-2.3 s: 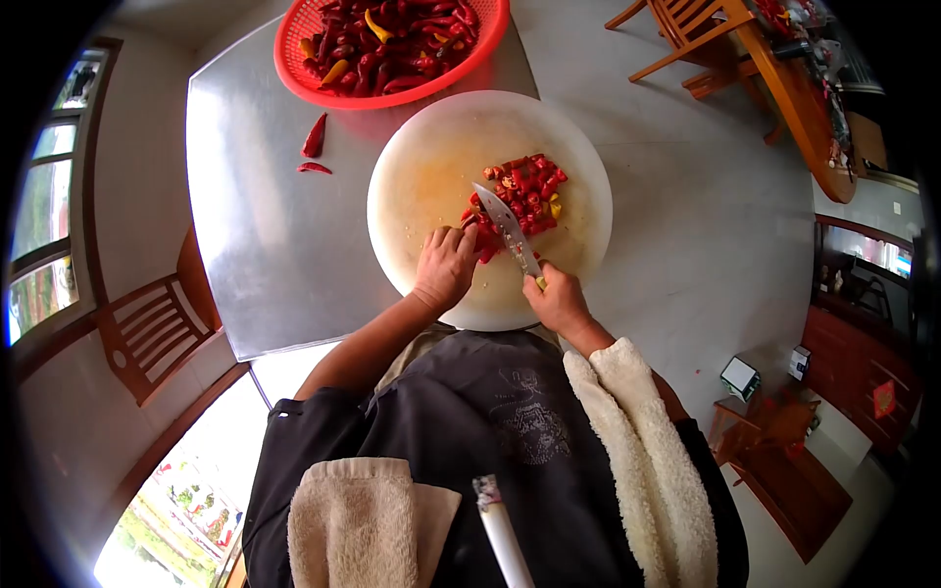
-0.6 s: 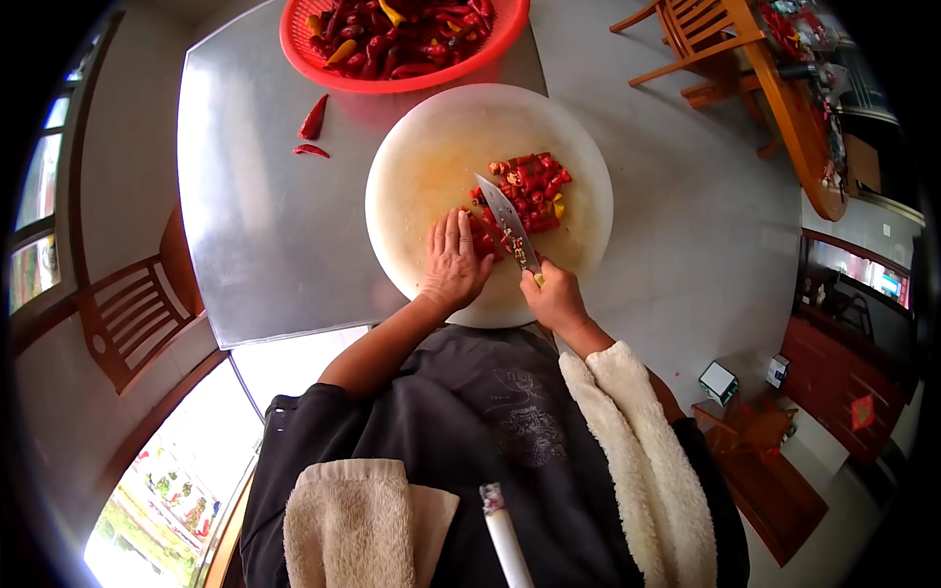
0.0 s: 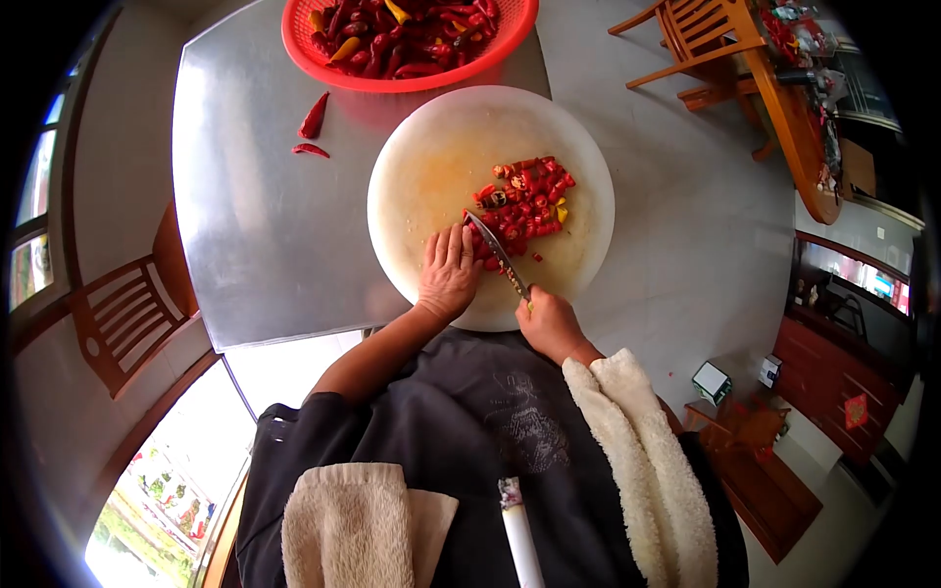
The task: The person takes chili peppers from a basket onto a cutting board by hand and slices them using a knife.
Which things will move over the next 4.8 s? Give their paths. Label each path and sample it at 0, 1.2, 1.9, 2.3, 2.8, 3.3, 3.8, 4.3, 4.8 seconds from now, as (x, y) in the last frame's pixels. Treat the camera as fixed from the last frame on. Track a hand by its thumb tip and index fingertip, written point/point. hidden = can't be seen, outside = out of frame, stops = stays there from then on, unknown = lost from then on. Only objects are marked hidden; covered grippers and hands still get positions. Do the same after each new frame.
kitchen knife: (500, 256) (495, 261) (509, 243) (494, 269) (480, 249) (492, 267) (501, 242) (520, 217) (516, 228)
left hand: (479, 263)/(466, 227) (465, 261)/(463, 233) (467, 259)/(463, 237) (461, 261)/(463, 241) (459, 257)/(465, 241) (424, 233)/(418, 220) (377, 178)/(373, 170) (368, 27)/(365, 15) (386, 50)/(415, 4)
right hand: (521, 302)/(529, 305) (515, 302)/(523, 308) (519, 287)/(523, 294) (511, 307)/(520, 311) (496, 290)/(506, 295) (514, 299)/(523, 305) (527, 270)/(537, 274) (546, 255)/(554, 260) (536, 263)/(546, 272)

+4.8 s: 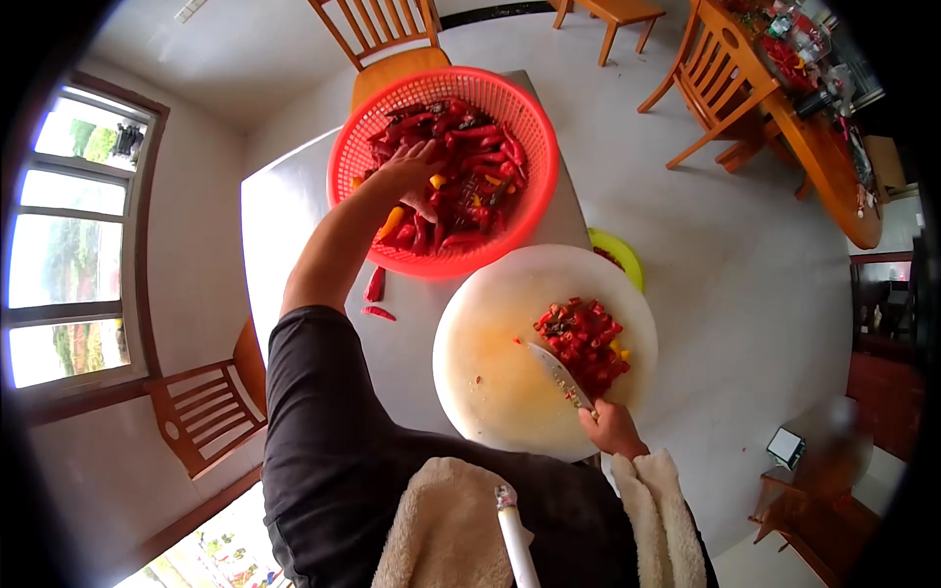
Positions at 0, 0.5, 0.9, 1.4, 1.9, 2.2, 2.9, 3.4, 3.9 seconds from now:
red plastic basket of chilies: (443, 172) (414, 205) stops
bunch of red chili peppers: hidden hidden hidden hidden hidden (440, 240) (442, 204) (454, 207) (452, 191)
left hand: (429, 220)/(446, 162) (428, 250)/(413, 207) (417, 230)/(407, 229) (442, 244)/(397, 230) (450, 257)/(428, 212) (436, 264)/(444, 223) (447, 226)/(441, 200) (485, 216)/(415, 196) (464, 199)/(431, 190)

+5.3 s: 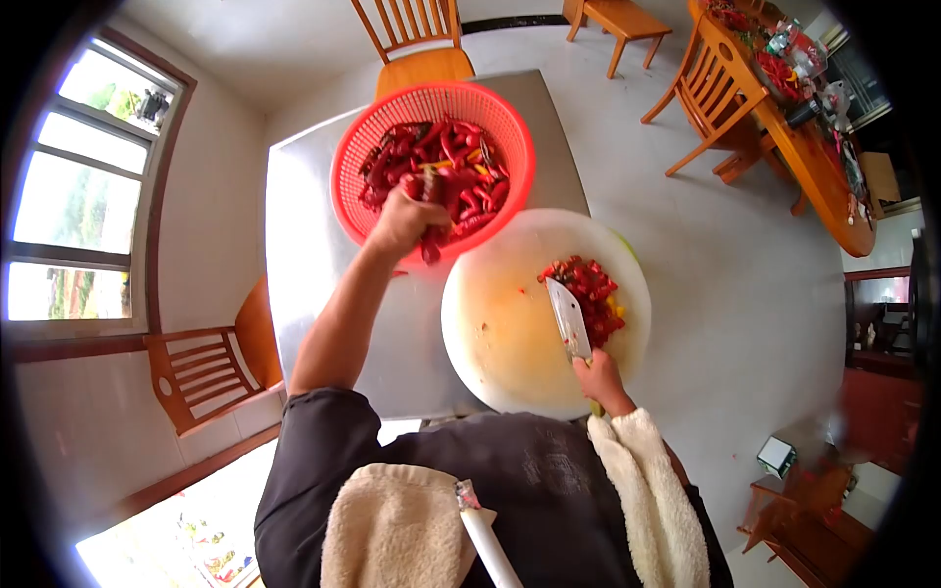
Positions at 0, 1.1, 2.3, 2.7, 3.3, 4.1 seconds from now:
kitchen knife: (570, 322) (557, 325) (533, 320) (551, 318) (546, 340) (545, 344)
bunch of red chili peppers: (426, 213) (528, 334) (526, 327) (527, 335) (524, 335) (519, 339)
left hand: (445, 222)/(448, 203) (545, 348)/(511, 306) (538, 340)/(517, 315) (541, 346)/(509, 311) (535, 347)/(512, 316) (530, 356)/(499, 319)
right hand: (575, 359)/(580, 362) (569, 363)/(579, 361) (556, 346)/(561, 346) (570, 353)/(577, 353) (571, 370)/(575, 369) (567, 371)/(573, 372)

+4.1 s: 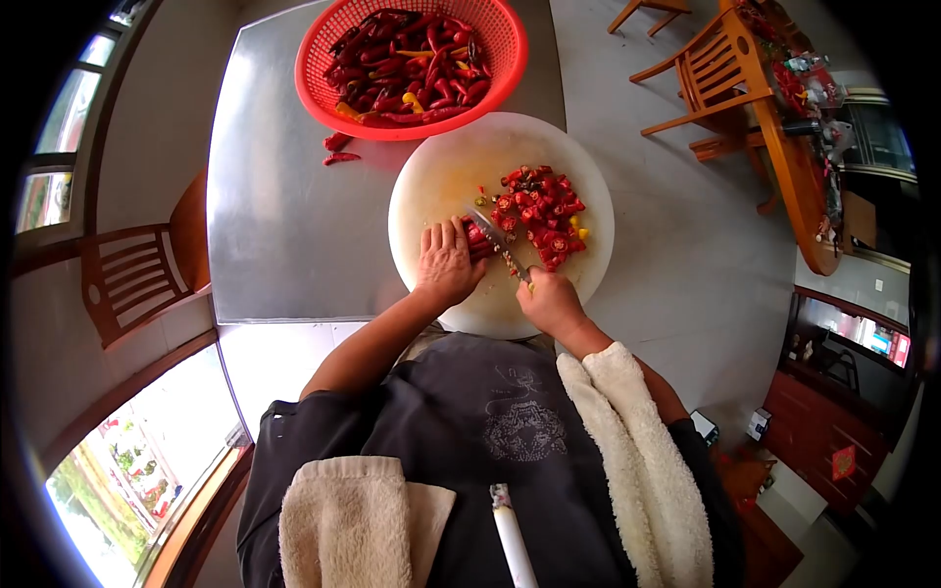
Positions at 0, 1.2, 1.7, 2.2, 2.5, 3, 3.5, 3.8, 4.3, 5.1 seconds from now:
kitchen knife: (503, 248) (501, 247) (497, 250) (486, 237) (504, 223) (492, 253) (495, 225) (499, 248) (483, 249) (494, 257)
left hand: (482, 260)/(455, 215) (485, 258)/(457, 216) (482, 257)/(461, 218) (483, 257)/(461, 218) (483, 257)/(458, 218) (478, 261)/(457, 224) (480, 259)/(458, 221) (476, 265)/(451, 225) (476, 265)/(455, 229) (475, 266)/(452, 233)
right hand: (522, 282)/(528, 285) (522, 284)/(529, 287) (521, 287)/(527, 288) (509, 271)/(515, 272) (516, 263)/(524, 269) (517, 292)/(522, 293) (509, 263)/(515, 270) (519, 286)/(524, 289) (506, 285)/(511, 287) (516, 290)/(523, 289)

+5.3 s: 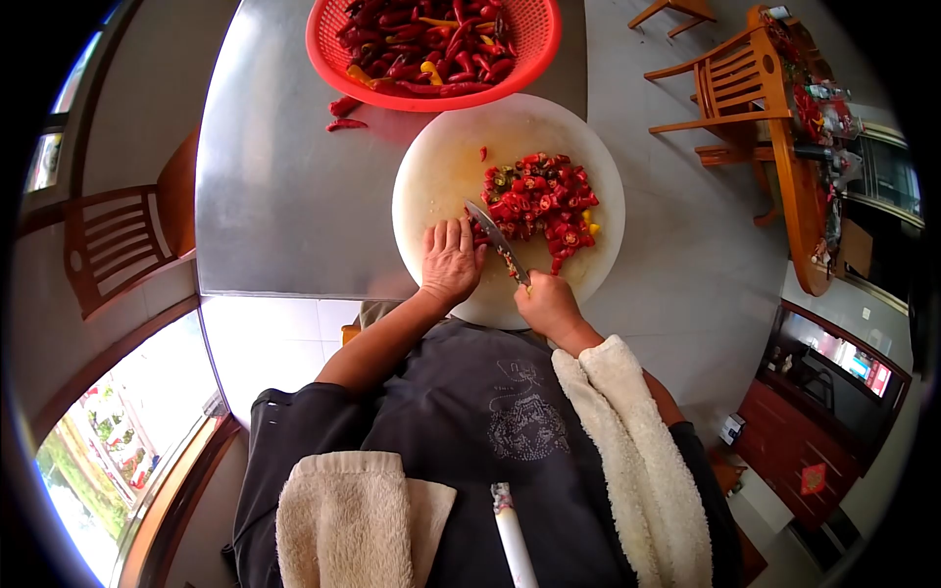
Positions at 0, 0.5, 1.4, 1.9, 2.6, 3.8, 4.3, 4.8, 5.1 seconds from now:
kitchen knife: (500, 245) (485, 227) (509, 242) (499, 240) (507, 240) (512, 240) (507, 242) (513, 228) (505, 249)
left hand: (481, 249)/(465, 216) (481, 244)/(472, 220) (481, 258)/(469, 219) (478, 255)/(473, 221) (486, 248)/(469, 212) (482, 242)/(469, 207) (463, 236)/(477, 216) (471, 238)/(475, 220) (472, 238)/(474, 224)
right hand: (519, 283)/(526, 284) (501, 263)/(505, 262) (530, 280)/(534, 283) (523, 280)/(526, 280) (531, 277)/(537, 280) (531, 278)/(537, 281) (536, 279)/(540, 282) (525, 269)/(532, 272) (525, 286)/(530, 289)

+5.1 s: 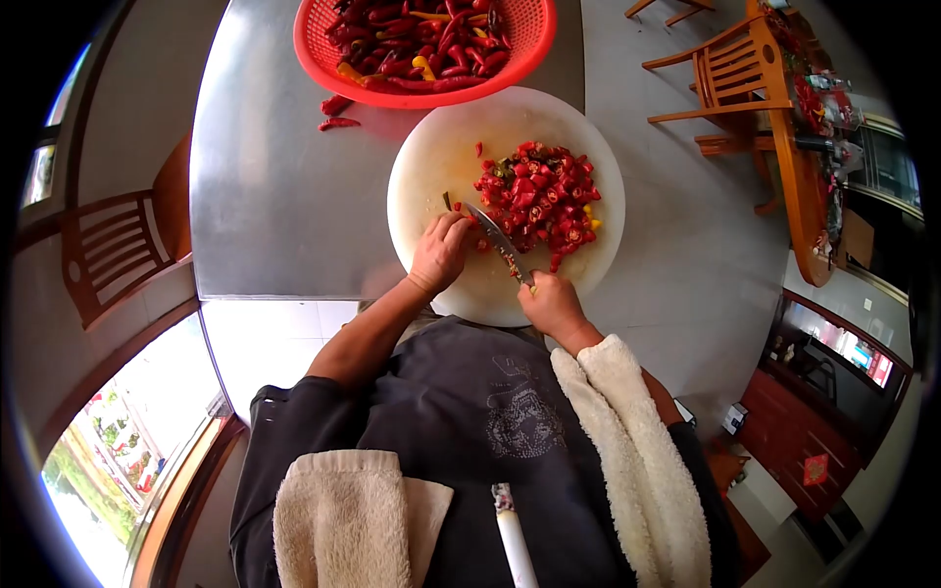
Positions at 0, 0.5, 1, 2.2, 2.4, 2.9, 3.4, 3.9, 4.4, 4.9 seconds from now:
kitchen knife: (503, 247) (494, 247) (485, 231) (529, 217) (510, 237) (506, 249) (505, 249) (510, 248) stops
bunch of red chili peppers: hidden hidden hidden hidden hidden hidden hidden (435, 30) outside (447, 88)
left hand: (469, 236)/(471, 222) (469, 234)/(471, 223) (467, 236)/(472, 223) (380, 89)/(377, 77) (417, 46)/(405, 33) (498, 71)/(457, 37) (482, 61)/(461, 13) (451, 35)/(441, 16) outside (459, 95)/(490, 51)
right hand: (524, 284)/(529, 287) (516, 287)/(522, 290) (499, 271)/(507, 274) (531, 258)/(538, 258) (522, 277)/(529, 275) (512, 290)/(519, 291) (511, 291)/(517, 292) (516, 292)/(518, 293) (517, 289)/(521, 287) (516, 291)/(521, 296)

